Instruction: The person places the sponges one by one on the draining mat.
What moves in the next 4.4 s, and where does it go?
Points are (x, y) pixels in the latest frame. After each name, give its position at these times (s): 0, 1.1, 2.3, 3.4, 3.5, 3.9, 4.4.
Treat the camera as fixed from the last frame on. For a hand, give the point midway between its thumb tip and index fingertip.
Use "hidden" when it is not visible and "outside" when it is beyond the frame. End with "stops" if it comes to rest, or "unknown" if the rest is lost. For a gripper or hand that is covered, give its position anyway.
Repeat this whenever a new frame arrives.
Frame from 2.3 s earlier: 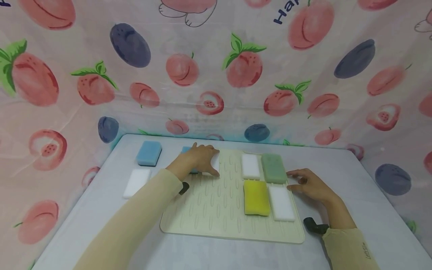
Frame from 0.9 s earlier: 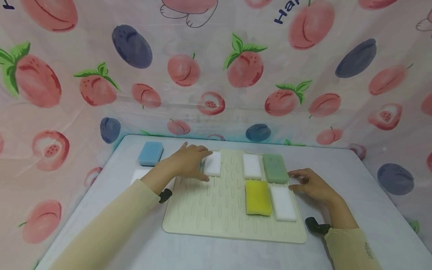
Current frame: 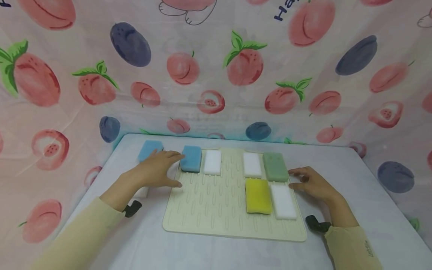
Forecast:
white sponge: (140, 187) hidden (141, 182) (151, 183) (152, 183) (157, 183) (161, 184)
left hand: (184, 170) (156, 181) (153, 182) (162, 183) (163, 183) (167, 183) (170, 185)

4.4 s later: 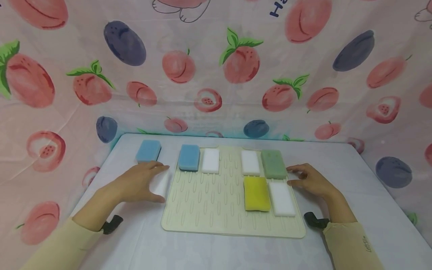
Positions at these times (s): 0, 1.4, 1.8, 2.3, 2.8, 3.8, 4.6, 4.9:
white sponge: (157, 184) (176, 188) (180, 188) (183, 190) stops
left hand: (168, 184) (187, 188) (191, 189) (195, 189) (196, 190) (196, 191) (196, 190) (193, 186)

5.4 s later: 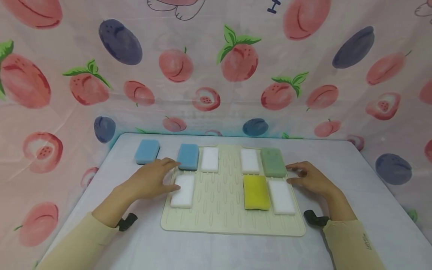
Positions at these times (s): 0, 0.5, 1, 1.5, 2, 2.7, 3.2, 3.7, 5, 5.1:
blue sponge: (147, 151) (147, 151) (147, 151) (147, 151) (148, 152) (148, 152) (148, 152) (148, 152) (156, 155) (157, 156)
left hand: (181, 176) (171, 167) (162, 161) (157, 155) (156, 151) (160, 152) (160, 152) (160, 152) (167, 154) (169, 155)

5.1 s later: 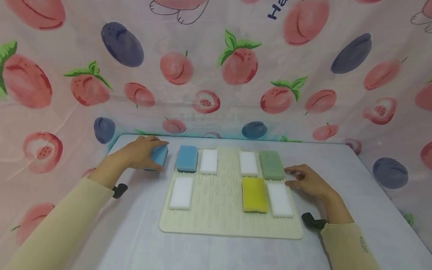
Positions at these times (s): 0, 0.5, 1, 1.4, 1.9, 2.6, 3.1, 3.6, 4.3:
blue sponge: (157, 157) (162, 161) (168, 166) (175, 171) (187, 177) (200, 186) (205, 189) (208, 190) (209, 191)
left hand: (168, 157) (174, 161) (180, 166) (187, 170) (198, 178) (212, 186) (218, 189) (220, 190) (222, 191)

